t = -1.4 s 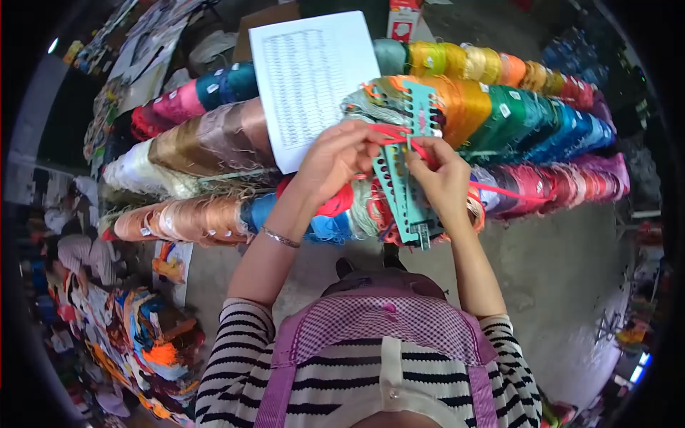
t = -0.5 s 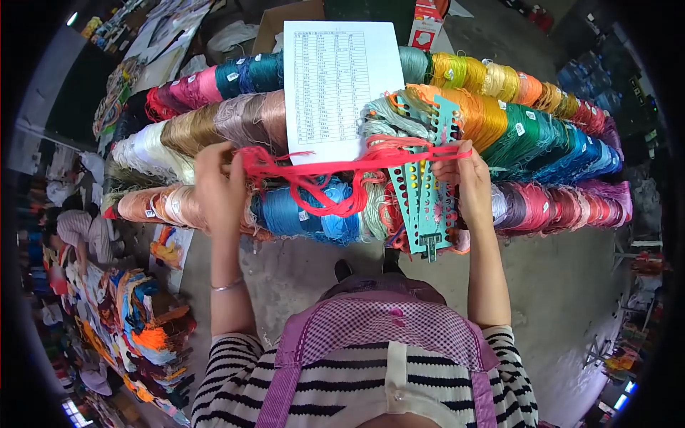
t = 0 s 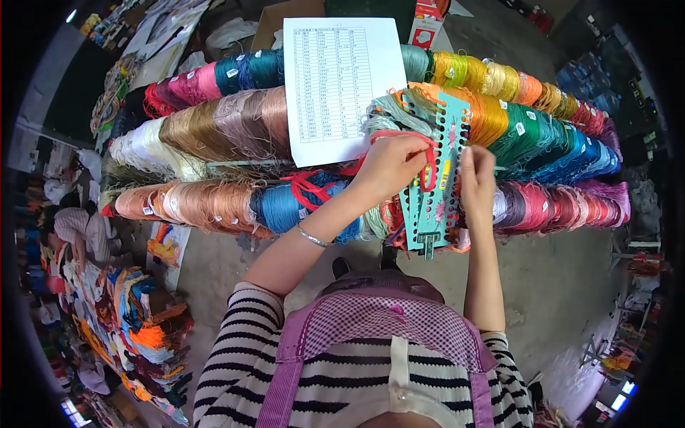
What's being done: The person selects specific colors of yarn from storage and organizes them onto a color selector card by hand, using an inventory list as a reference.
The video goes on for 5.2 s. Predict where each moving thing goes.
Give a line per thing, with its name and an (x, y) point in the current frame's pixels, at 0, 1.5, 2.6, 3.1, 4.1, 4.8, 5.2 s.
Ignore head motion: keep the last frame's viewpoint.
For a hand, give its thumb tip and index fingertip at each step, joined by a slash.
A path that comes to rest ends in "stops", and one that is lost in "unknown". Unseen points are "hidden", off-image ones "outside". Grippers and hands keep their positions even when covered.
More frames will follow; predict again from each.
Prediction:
white printed inventory sheet: (340, 89) (295, 97) (228, 143) (249, 134) stops
red yarn strand bundle: (369, 160) (365, 174) stops
left hand: (425, 155)/(425, 153) (229, 121)/(229, 132) (189, 186)/(181, 185) (175, 245)/(174, 236) (330, 110)/(319, 98) (402, 100)/(401, 96) (437, 83)/(437, 79)
right hand: (464, 153)/(465, 152) (476, 152)/(482, 151) (530, 86)/(526, 87) (544, 92)/(543, 90) (530, 85)/(531, 85) (532, 85)/(534, 86) (544, 81)/(542, 86)

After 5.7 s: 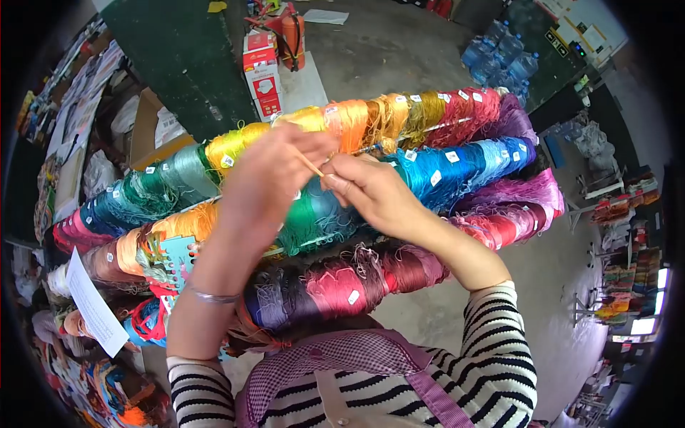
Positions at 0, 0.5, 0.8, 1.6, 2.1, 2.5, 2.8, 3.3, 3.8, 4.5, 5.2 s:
orange yarn strand bundle: (310, 164) (117, 210) (110, 234) (110, 227) (98, 205) (277, 114) (291, 112) (119, 171) (86, 341) (111, 383) (126, 398)
left hand: (282, 122)/(307, 125) (24, 226)/(26, 231) (53, 225)/(57, 223) (69, 230)/(72, 228) (92, 201)/(104, 205) (266, 78)/(303, 77) (270, 77)/(310, 81) unknown
right hand: (331, 179)/(333, 185) (340, 109)/(347, 107) (346, 106)/(350, 108) (344, 112)/(349, 112) (363, 55)/(355, 62) (308, 95)/(309, 112) (312, 130)/(307, 134) (356, 125)/(353, 136) (358, 128)/(364, 119) (350, 107)/(358, 113) outside

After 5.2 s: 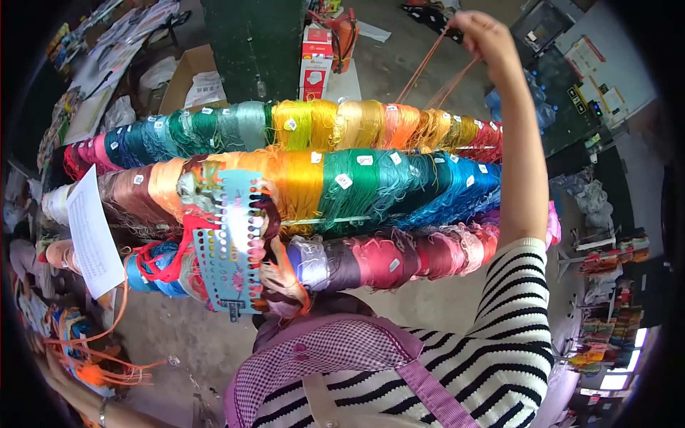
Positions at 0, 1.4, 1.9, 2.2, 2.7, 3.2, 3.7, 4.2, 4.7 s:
orange yarn strand bundle: (98, 348) (125, 315) (176, 280) (184, 282) (183, 281) (196, 306) (451, 253) (357, 251) (250, 221)
orange yarn strand bundle: hidden hidden hidden hidden hidden hidden (112, 346) (105, 315) (132, 284)
right hand: (459, 18)/(452, 25) (94, 324)/(90, 319) (131, 321)/(130, 315) (139, 321)/(136, 315) (141, 317)/(139, 313) (230, 307)/(234, 307) (585, 241)/(588, 245) (231, 251)/(227, 242) (196, 252)/(201, 238)

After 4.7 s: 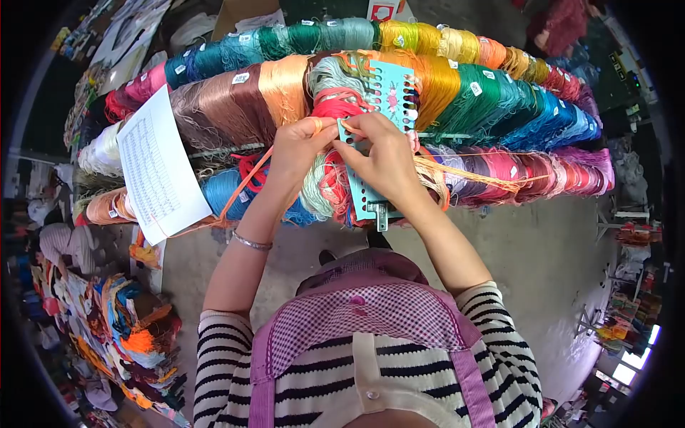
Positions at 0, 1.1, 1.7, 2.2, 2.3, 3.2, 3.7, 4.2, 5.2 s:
orange yarn strand bundle: (359, 134) (210, 118) (232, 126) stops
orange yarn strand bundle: (236, 198) (185, 190) (281, 160) (294, 179) (293, 180) (473, 208) (513, 199) (433, 172) (356, 131)
orange yarn strand bundle: hidden hidden hidden hidden hidden hidden (242, 271) (321, 187) (295, 207)
left hand: (330, 125)/(334, 133) (110, 127)/(116, 130) (263, 164)/(288, 138) (268, 185)/(289, 174) (272, 193)/(289, 179) (171, 291)/(175, 294) (248, 215)/(244, 226) (352, 133)/(350, 153) (331, 115)/(343, 120)
right hand: (344, 142)/(353, 126) (344, 148)/(357, 116) (289, 187)/(282, 189) (302, 204)/(298, 197) (302, 204)/(296, 195) (606, 182)/(602, 181) (529, 140)/(527, 144) (374, 131)/(379, 132) (359, 146)/(376, 121)

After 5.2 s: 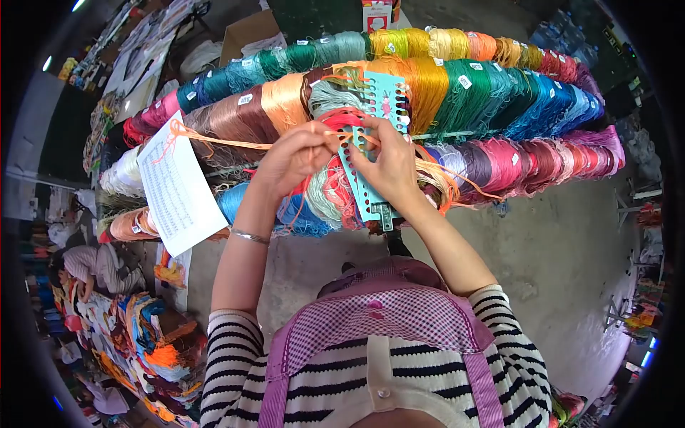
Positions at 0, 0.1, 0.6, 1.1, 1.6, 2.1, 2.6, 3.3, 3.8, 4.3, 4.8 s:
orange yarn strand bundle: (359, 139) (351, 143) (244, 127) (269, 114) stops
orange yarn strand bundle: (298, 209) (298, 206) (221, 197) (251, 148) (309, 109) (254, 158) (241, 185) (243, 184) (301, 99) (288, 140) (372, 153)
left hand: (322, 123)/(335, 126) (354, 148)/(358, 150) (151, 122)/(154, 133) (185, 118)/(257, 93) (288, 97)/(322, 84) (216, 143)/(227, 136) (215, 178)/(226, 171) (219, 176)/(231, 168) (274, 95)/(304, 85) (270, 151)/(262, 116) (268, 160)/(275, 154)
right hand: (355, 149)/(367, 125) (353, 150)/(370, 116) (354, 151)/(368, 121) (316, 146)/(315, 138) (331, 115)/(328, 118) (478, 38)/(479, 39) (480, 38)/(483, 37) (484, 39)/(487, 42) (461, 6)/(456, 12) (314, 145)/(312, 151) (518, 148)/(522, 160)

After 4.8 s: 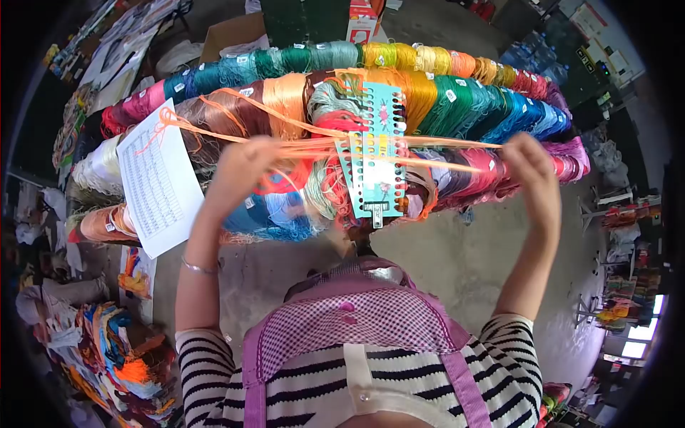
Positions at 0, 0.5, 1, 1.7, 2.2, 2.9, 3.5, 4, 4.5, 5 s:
teal color selector cards with yarn: (374, 150) (374, 150) (376, 148) (376, 150) (376, 150) (371, 151) (374, 151) (365, 159) stops
metal binder clip: (377, 213) (377, 213) (377, 213) (377, 213) (377, 213) (377, 213) (382, 216) (393, 235) (399, 95) (350, 88)
red yarn strand bundle: (305, 166) (305, 166) (305, 166) (305, 166) (305, 166) (305, 166) (284, 177) (270, 182) (267, 179) (265, 179)
orange yarn strand bundle: (223, 136) (223, 136) (223, 136) (223, 136) (223, 136) (223, 136) (234, 136) (273, 110) stops
orange yarn strand bundle: (273, 113) (273, 113) (273, 113) (273, 113) (273, 113) (273, 113) (242, 122) (254, 99) stops
orange yarn strand bundle: (385, 150) (473, 183) (375, 137) (377, 142) (373, 137) (262, 127) (237, 128) (261, 103) stops
left hand: (275, 153)/(280, 148) (354, 143)/(360, 142) (364, 142)/(368, 142) (348, 134)/(353, 136) (352, 126)/(358, 130) (163, 111)/(168, 117) (352, 122)/(341, 116) (344, 140)/(338, 132) (343, 141)/(338, 127) (345, 141)/(336, 126)
right hand: (508, 150)/(510, 160) (458, 145)/(453, 140) (375, 145)/(381, 138) (373, 151)/(387, 138) (371, 154)/(385, 135) (367, 152)/(388, 129) (384, 225)/(377, 233) (401, 241)/(398, 240) (416, 104)/(412, 84) (351, 71)/(355, 60)

